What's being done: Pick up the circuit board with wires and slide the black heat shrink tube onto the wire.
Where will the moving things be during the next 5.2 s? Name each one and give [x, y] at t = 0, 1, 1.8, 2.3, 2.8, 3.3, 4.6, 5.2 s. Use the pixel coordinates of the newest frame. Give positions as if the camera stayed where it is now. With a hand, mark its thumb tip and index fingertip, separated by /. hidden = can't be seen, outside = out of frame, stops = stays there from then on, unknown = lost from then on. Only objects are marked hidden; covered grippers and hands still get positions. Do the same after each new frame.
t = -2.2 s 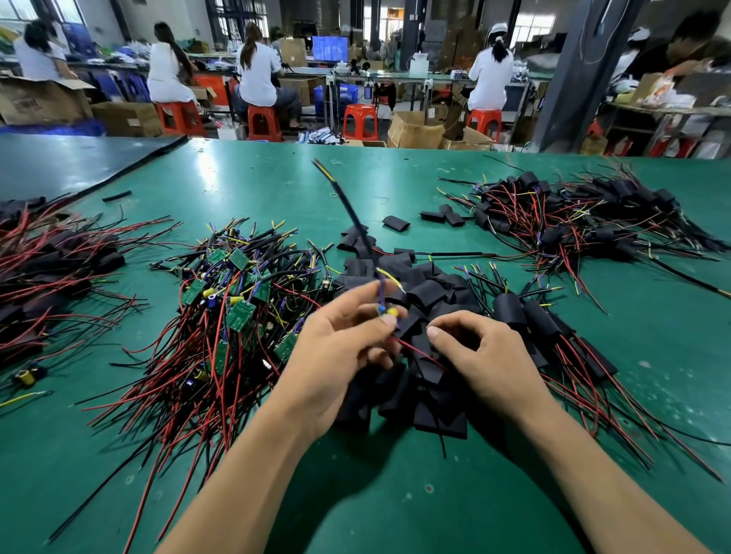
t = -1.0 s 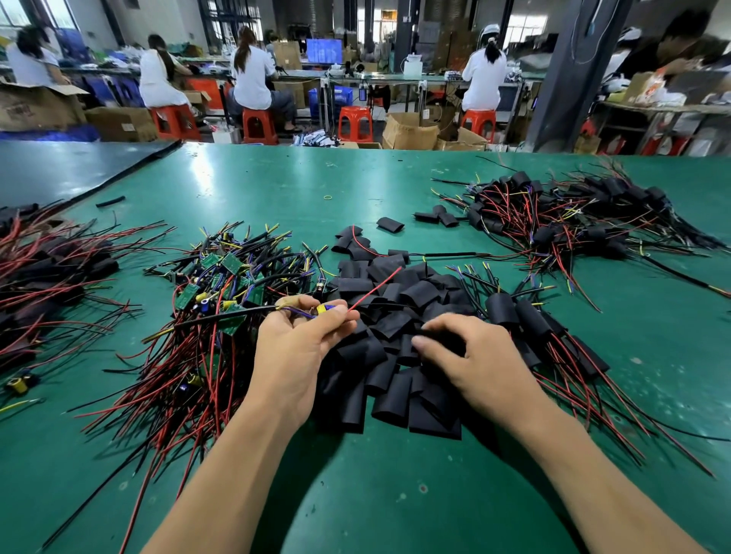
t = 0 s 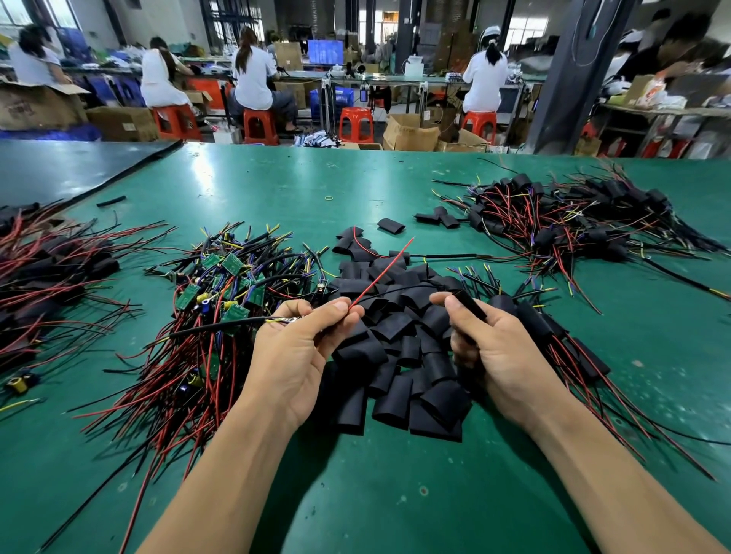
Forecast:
small circuit board with wires: [319, 321] [340, 338] [345, 339] [365, 324] [370, 312] [400, 309] stops
black heat shrink tube: [469, 306] [466, 296] [462, 316] [455, 311] [471, 303] [437, 310] [419, 310] [422, 312]
left hand: [343, 308]/[308, 310] [368, 335]/[332, 322] [369, 336]/[335, 321] [381, 337]/[379, 320] [382, 320]/[381, 309] [391, 317]/[403, 310] [388, 312]/[390, 314] [389, 318]/[393, 313]
right hand: [448, 298]/[426, 300] [472, 279]/[447, 303] [446, 320]/[430, 308] [451, 302]/[440, 300] [462, 291]/[449, 295] [430, 307]/[406, 293] [428, 308]/[405, 310] [425, 308]/[408, 314]

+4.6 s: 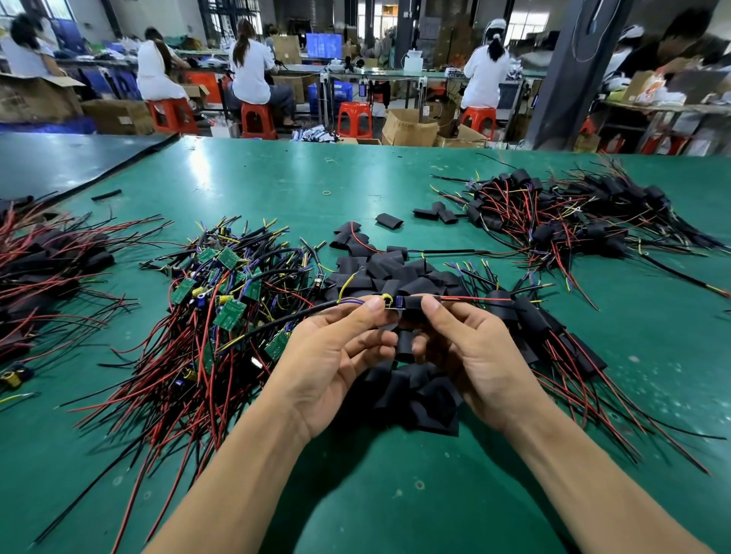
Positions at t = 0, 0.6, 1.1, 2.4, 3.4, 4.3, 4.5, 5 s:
small circuit board with wires: [392, 302] [395, 304] [391, 307] [400, 308] [395, 307] [391, 317] [394, 315] [398, 312]
black heat shrink tube: [416, 304] [419, 306] [412, 308] [426, 308] [402, 308] [393, 317] [396, 315] [400, 312]
left hand: [384, 305]/[386, 308] [386, 312]/[390, 307] [384, 314]/[387, 308] [397, 318]/[403, 308] [385, 313]/[389, 303] [382, 325]/[392, 304] [379, 316]/[388, 305] [379, 316]/[375, 305]
right hand: [425, 302]/[402, 304] [422, 302]/[404, 308] [415, 303]/[402, 316] [409, 307]/[399, 306] [417, 307]/[398, 294] [407, 311]/[387, 303] [411, 312]/[396, 304] [418, 305]/[418, 308]

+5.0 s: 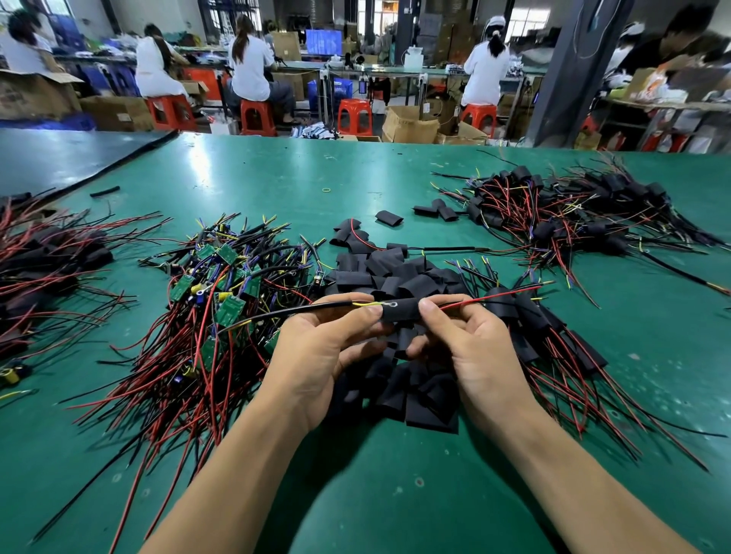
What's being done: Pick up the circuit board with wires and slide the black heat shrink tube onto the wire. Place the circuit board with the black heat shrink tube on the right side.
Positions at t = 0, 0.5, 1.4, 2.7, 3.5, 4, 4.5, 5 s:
small circuit board with wires: [397, 310] [394, 316] [511, 296] hidden hidden hidden hidden hidden
black heat shrink tube: [400, 310] [396, 316] [511, 296] hidden hidden hidden hidden hidden
small circuit board with wires: hidden hidden hidden hidden [439, 347] [381, 309] [321, 284] [305, 287]
left hand: [379, 314]/[375, 303] [377, 316]/[379, 308] [327, 313]/[310, 295] [401, 323]/[408, 297] [428, 345]/[435, 336] [396, 324]/[399, 305] [337, 285]/[316, 259] [325, 282]/[323, 279]
right hand: [418, 303]/[418, 306] [414, 301]/[401, 311] [530, 279]/[511, 300] [425, 304]/[417, 271] [462, 284]/[445, 264] [447, 299]/[438, 287] [426, 352]/[429, 342] [455, 315]/[445, 302]

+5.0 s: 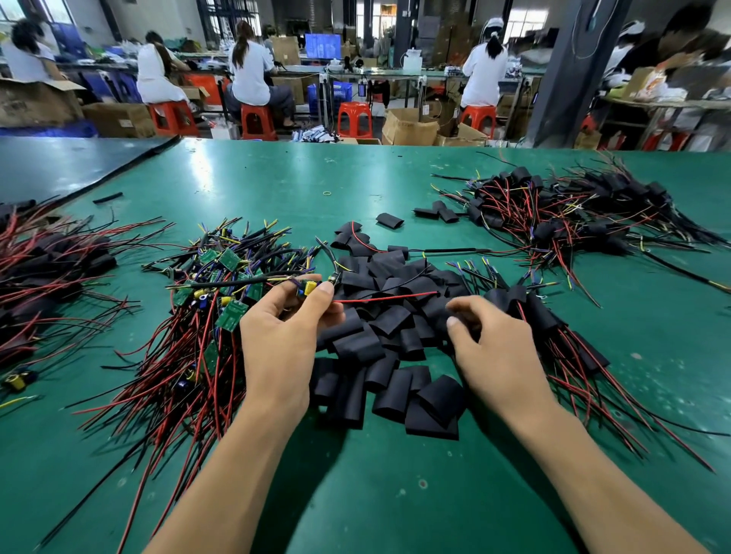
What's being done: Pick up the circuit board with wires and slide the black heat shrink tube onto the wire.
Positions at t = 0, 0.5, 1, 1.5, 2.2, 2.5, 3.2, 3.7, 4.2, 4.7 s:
small circuit board with wires: [307, 290] [307, 288] [308, 286] [309, 288] [315, 290] [321, 288] [356, 302] [385, 304] [396, 296] [395, 301]
black heat shrink tube: [459, 321] [466, 298] [462, 290] [460, 292] [454, 303] [434, 324] [429, 302] stops
left hand: [327, 285]/[325, 282] [324, 281]/[323, 289] [323, 283]/[321, 290] [326, 286]/[323, 294] [324, 287]/[326, 292] [334, 283]/[336, 290] [376, 299]/[376, 295] [377, 293]/[393, 301] [391, 307]/[401, 303] [396, 310]/[402, 305]
right hand: [457, 316]/[447, 303] [455, 301]/[455, 277] [450, 292]/[442, 286] [449, 297]/[441, 281] [439, 310]/[427, 295] [417, 335]/[408, 315] [437, 298]/[413, 286] [423, 315]/[407, 287] [425, 313]/[417, 290] [421, 315]/[419, 298]

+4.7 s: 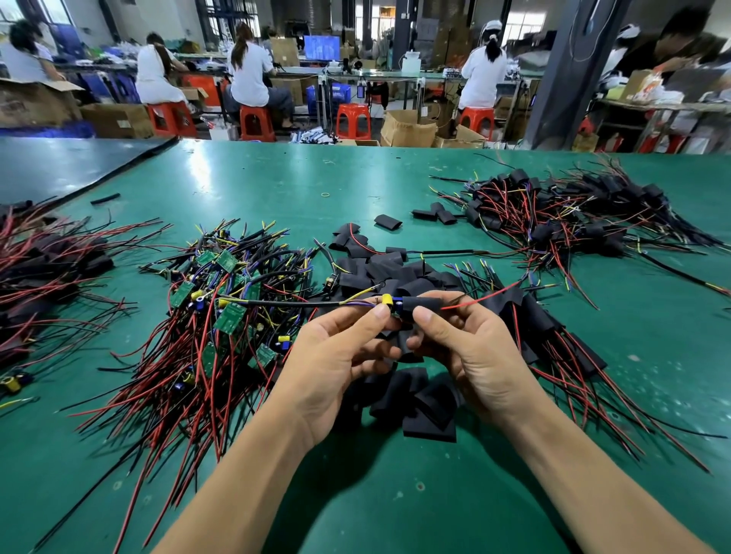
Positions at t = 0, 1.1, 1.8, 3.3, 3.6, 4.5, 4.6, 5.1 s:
black heat shrink tube: [421, 305] [420, 306] [418, 309] [415, 306] [409, 301] [403, 306] [408, 305] [405, 318]
right hand: [418, 317]/[416, 300] [410, 317]/[403, 288] [404, 318]/[393, 290] [419, 303]/[408, 288] [414, 302]/[398, 279] [414, 302]/[392, 285] [416, 302]/[397, 288] [404, 328]/[404, 301]

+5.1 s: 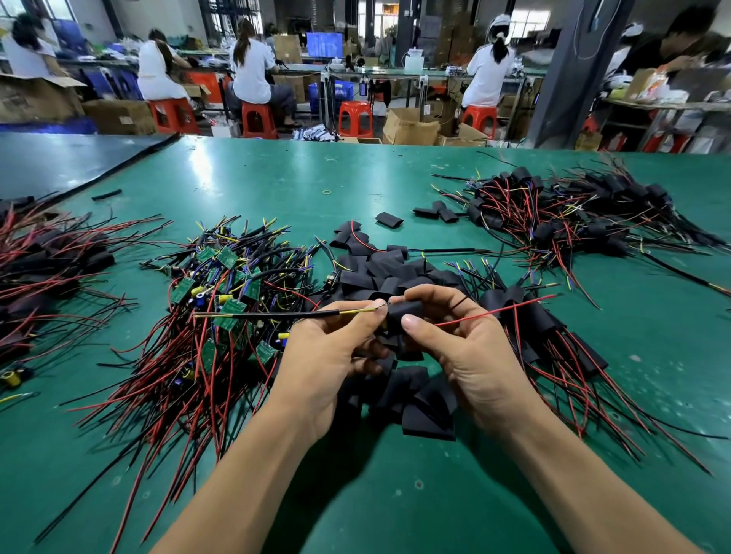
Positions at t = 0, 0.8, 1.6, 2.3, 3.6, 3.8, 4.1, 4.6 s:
small circuit board with wires: [395, 314] [392, 310] [392, 307] [384, 306] [471, 271] [496, 293] [496, 293] hidden
black heat shrink tube: [405, 315] [407, 307] [405, 305] [387, 306] [471, 271] [496, 293] [496, 293] hidden
left hand: [387, 311]/[392, 307] [386, 306]/[399, 310] [385, 311]/[403, 307] [374, 309]/[382, 298] [367, 307]/[371, 305] [341, 314]/[346, 312] [304, 320]/[292, 299] [308, 337]/[309, 327]
right hand: [404, 326]/[404, 299] [417, 308]/[412, 290] [427, 293]/[398, 286] [408, 301]/[384, 285] [478, 274]/[448, 277] [508, 281]/[472, 284] [513, 286]/[498, 308] [503, 283]/[458, 293]

